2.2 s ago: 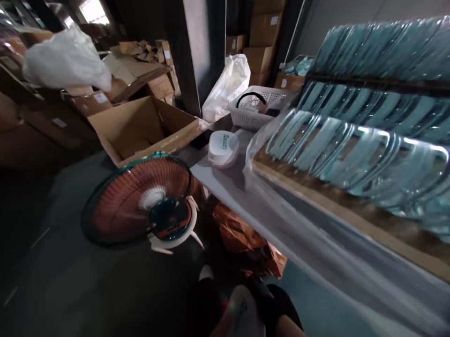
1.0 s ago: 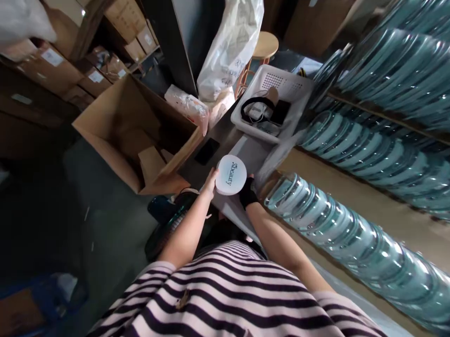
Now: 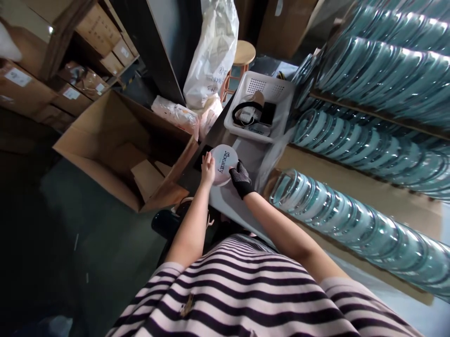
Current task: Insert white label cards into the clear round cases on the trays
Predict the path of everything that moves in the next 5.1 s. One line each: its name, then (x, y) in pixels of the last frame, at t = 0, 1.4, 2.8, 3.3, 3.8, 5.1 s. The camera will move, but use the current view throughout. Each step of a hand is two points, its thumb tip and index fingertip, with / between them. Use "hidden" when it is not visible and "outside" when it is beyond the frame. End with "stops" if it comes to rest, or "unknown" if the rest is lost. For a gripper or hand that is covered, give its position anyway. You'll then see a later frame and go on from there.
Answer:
stack of white label cards: (223, 163) (222, 160) (226, 202) (225, 199) (223, 194) (383, 281)
left hand: (215, 157)/(212, 151) (218, 156)/(213, 149) (224, 207)/(224, 200) (222, 201)/(222, 197) (223, 198)/(215, 190) (388, 302)/(363, 279)

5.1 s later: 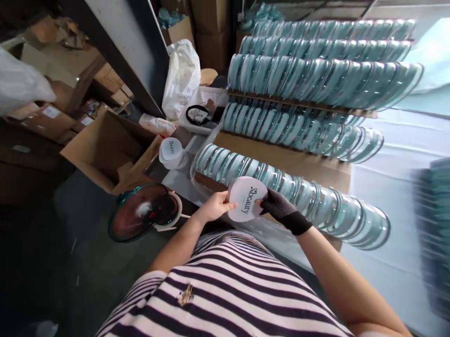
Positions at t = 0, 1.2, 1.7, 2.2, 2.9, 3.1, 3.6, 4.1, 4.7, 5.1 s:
stack of white label cards: (246, 198) (237, 199) (249, 188) (239, 191) (244, 185) (247, 199) (250, 185) (251, 203) (254, 175) (287, 186)
small batch of white label cards: hidden hidden (182, 165) (176, 181) (181, 181) stops
left hand: (237, 205)/(238, 202) (222, 199)/(229, 203) (173, 169)/(177, 170) (177, 179)/(175, 177) (233, 193)/(235, 193) (234, 195)/(239, 197) (239, 189)/(241, 189) unknown
right hand: (255, 201)/(250, 192) (252, 197)/(243, 191) (251, 185)/(247, 181) (245, 188)/(244, 185) (255, 193)/(252, 188) (261, 200)/(257, 198) (264, 195)/(259, 193) (270, 205)/(256, 196) (280, 185)/(285, 170) (346, 223)/(343, 220)

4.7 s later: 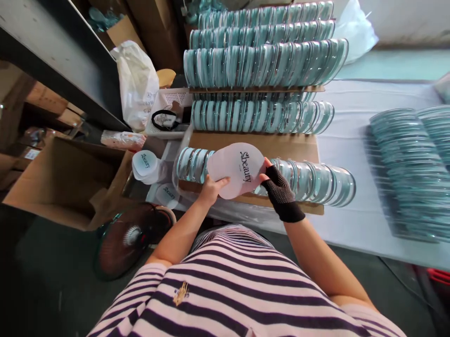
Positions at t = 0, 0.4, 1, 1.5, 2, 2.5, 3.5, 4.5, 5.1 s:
stack of white label cards: (236, 170) (268, 173) (350, 148) (352, 152) (351, 151) (353, 152) (344, 156) (333, 147) (333, 148)
white label card: hidden (322, 175) (349, 214) (340, 197) (328, 198) hidden hidden hidden hidden
white label card: hidden hidden hidden hidden hidden hidden (406, 172) (322, 194) (321, 193)
left hand: (231, 177)/(227, 166) (269, 178)/(259, 164) (347, 154)/(347, 146) (344, 156)/(346, 148) (343, 156)/(343, 147) (346, 159)/(341, 147) (345, 166)/(341, 153) (328, 154)/(318, 142) (331, 153)/(322, 140)
right hand: (261, 174)/(262, 157) (324, 192)/(321, 189) (360, 222)/(358, 217) (353, 205)/(348, 205) (333, 209)/(327, 209) (328, 197)/(323, 199) (408, 187)/(400, 182) (333, 201)/(330, 202) (324, 198)/(320, 198)

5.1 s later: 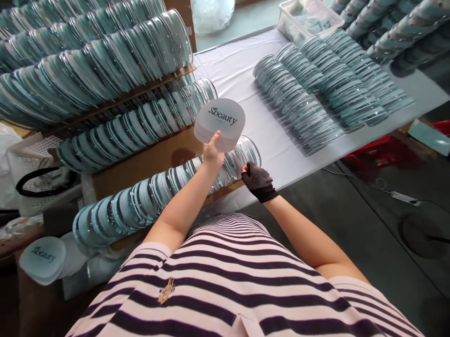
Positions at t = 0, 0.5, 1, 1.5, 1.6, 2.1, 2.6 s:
stack of white label cards: (220, 124) (222, 123) (224, 124) (219, 130) (212, 136) (204, 129) (203, 130)
white label card: hidden hidden hidden (228, 124) (224, 126) (243, 185) (227, 168)
left hand: (220, 130)/(210, 120) (219, 132)/(208, 121) (223, 134)/(215, 123) (223, 140)/(218, 134) (222, 142)/(217, 137) (202, 136)/(196, 128) (202, 137)/(194, 128)
right hand: (243, 167)/(242, 168) (241, 172)/(241, 175) (236, 175)/(233, 176) (242, 135)/(247, 115) (237, 141)/(238, 125) (249, 196)/(251, 193) (232, 175)/(234, 174)

